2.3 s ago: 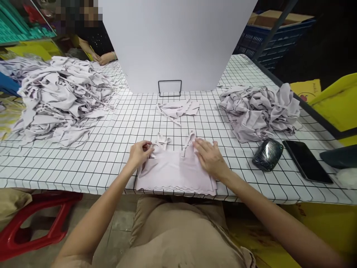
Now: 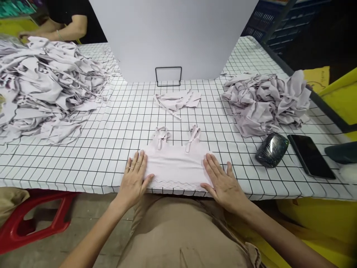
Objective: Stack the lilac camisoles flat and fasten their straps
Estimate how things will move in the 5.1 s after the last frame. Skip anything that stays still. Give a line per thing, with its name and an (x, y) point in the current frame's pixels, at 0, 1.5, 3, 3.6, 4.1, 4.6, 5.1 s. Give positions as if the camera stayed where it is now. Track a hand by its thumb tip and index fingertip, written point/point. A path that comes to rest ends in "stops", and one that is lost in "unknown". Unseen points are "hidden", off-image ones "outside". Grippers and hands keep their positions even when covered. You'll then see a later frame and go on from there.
lilac camisole: (177, 100) (182, 100) (168, 99) (172, 70) (186, 69) (184, 92) (178, 137)
left hand: (151, 173)/(148, 154) (171, 53)/(169, 57) (158, 63)/(155, 72) (107, 41)/(108, 62) (124, 49)/(122, 43) (142, 86)/(138, 86) (143, 146)/(145, 144)
right hand: (203, 180)/(206, 159) (189, 43)/(195, 59) (161, 68)/(162, 68) (228, 9)/(232, 21) (213, 39)/(218, 36) (207, 95)/(215, 98) (214, 141)/(215, 144)

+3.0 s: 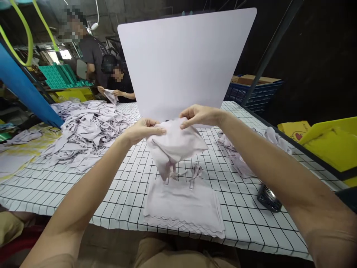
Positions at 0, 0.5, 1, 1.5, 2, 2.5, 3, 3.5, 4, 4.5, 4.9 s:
lilac camisole: (175, 144) (178, 129) (186, 125) (185, 139) (182, 172) (182, 198) (183, 203) (179, 194) (178, 194) (176, 194) (180, 198)
left hand: (171, 130)/(169, 131) (149, 119)/(145, 125) (151, 116)/(151, 113) (158, 134)/(156, 133) (154, 176)/(155, 175) (147, 208)/(157, 206) (159, 159)/(160, 158) (164, 151)/(165, 156) (168, 164)/(169, 164) (164, 166)/(164, 166) (167, 187)/(164, 183)
right hand: (173, 132)/(172, 130) (202, 111)/(206, 112) (201, 111)/(205, 109) (201, 142)/(208, 144) (211, 177)/(212, 180) (217, 220)/(213, 216) (169, 152)/(166, 152) (166, 159)/(162, 162) (166, 164)/(162, 161) (163, 165)/(163, 167) (168, 174)/(166, 176)

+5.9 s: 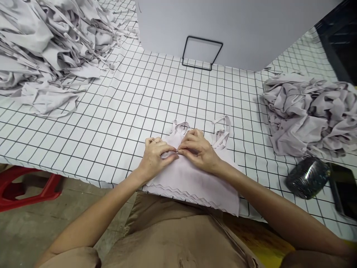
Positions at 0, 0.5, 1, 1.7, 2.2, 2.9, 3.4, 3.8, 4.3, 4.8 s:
lilac camisole: (192, 179) (192, 181) (192, 181) (196, 175) (194, 174) (203, 178) (224, 188) (228, 194) (235, 196) (222, 197)
left hand: (177, 155)/(176, 153) (177, 154)/(176, 156) (177, 154)/(176, 156) (177, 156)/(173, 151) (168, 146)/(164, 131) (229, 141)/(222, 137) (287, 125)/(265, 131) (293, 116)/(272, 132) (280, 124)/(268, 147) (272, 170)/(257, 166)
right hand: (178, 149)/(178, 153) (179, 150)/(178, 154) (179, 150)/(178, 154) (176, 121)/(185, 129) (212, 92)/(207, 93) (255, 108)/(258, 112) (266, 130)/(256, 137) (294, 133)/(291, 109) (286, 143)/(275, 143) (258, 157)/(246, 156)

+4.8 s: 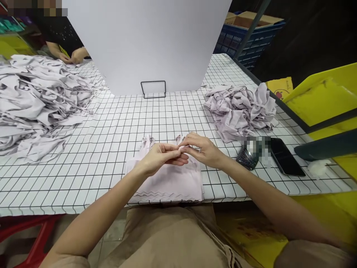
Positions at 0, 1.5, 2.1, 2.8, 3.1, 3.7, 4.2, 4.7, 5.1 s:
lilac camisole: (166, 180) (164, 178) (164, 178) (166, 174) stops
left hand: (185, 152)/(186, 153) (174, 164)/(171, 168) (173, 164)/(171, 167) (174, 166)/(172, 158) (178, 172)/(180, 166) (128, 175)/(123, 176) (124, 174)/(123, 177) (132, 167)/(127, 164) (131, 169)/(129, 172)
right hand: (183, 147)/(179, 148) (171, 160)/(173, 163) (172, 159)/(173, 163) (173, 136)/(181, 143) (173, 130)/(180, 136) (194, 172)/(203, 178) (197, 174)/(201, 179) (195, 179)/(196, 168) (197, 175)/(198, 171)

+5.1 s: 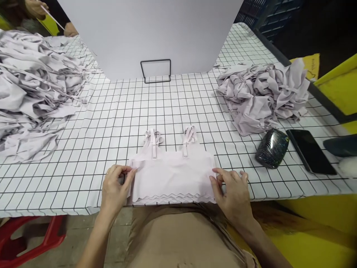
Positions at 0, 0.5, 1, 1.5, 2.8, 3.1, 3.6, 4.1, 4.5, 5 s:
lilac camisole: hidden hidden hidden hidden hidden hidden (260, 95) (271, 22) (144, 51) (151, 89)
left hand: (135, 170)/(132, 173) (136, 174)/(132, 178) (134, 176)/(131, 182) (131, 173)/(128, 177) (165, 177)/(168, 158) (183, 188)/(184, 164) (162, 166)/(169, 149) (222, 79)/outside unknown
right hand: (212, 177)/(212, 171) (213, 179)/(213, 175) (211, 179)/(209, 177) (210, 181)/(209, 178) (232, 127)/(216, 122) (206, 136)/(189, 127) (272, 79)/(267, 85) unknown

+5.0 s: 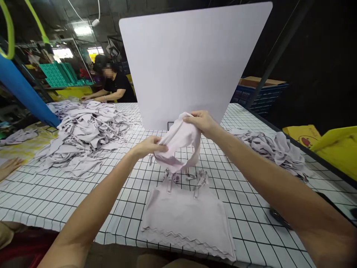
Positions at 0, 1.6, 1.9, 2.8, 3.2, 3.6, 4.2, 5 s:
lilac camisole: (180, 141) (187, 128) (195, 129) (187, 118) (186, 170) (188, 203) (191, 209) (187, 212)
left hand: (170, 148)/(168, 146) (155, 113)/(151, 118) (161, 116)/(153, 121) (161, 107)/(158, 107) (156, 171)/(158, 171) (147, 212)/(157, 213) (175, 220)/(170, 191) (165, 154)/(168, 156)
right hand: (182, 120)/(183, 122) (221, 114)/(224, 115) (250, 98)/(252, 101) (217, 113)/(222, 111) (218, 177)/(220, 180) (235, 230)/(227, 234) (211, 253)/(211, 211) (169, 157)/(168, 159)

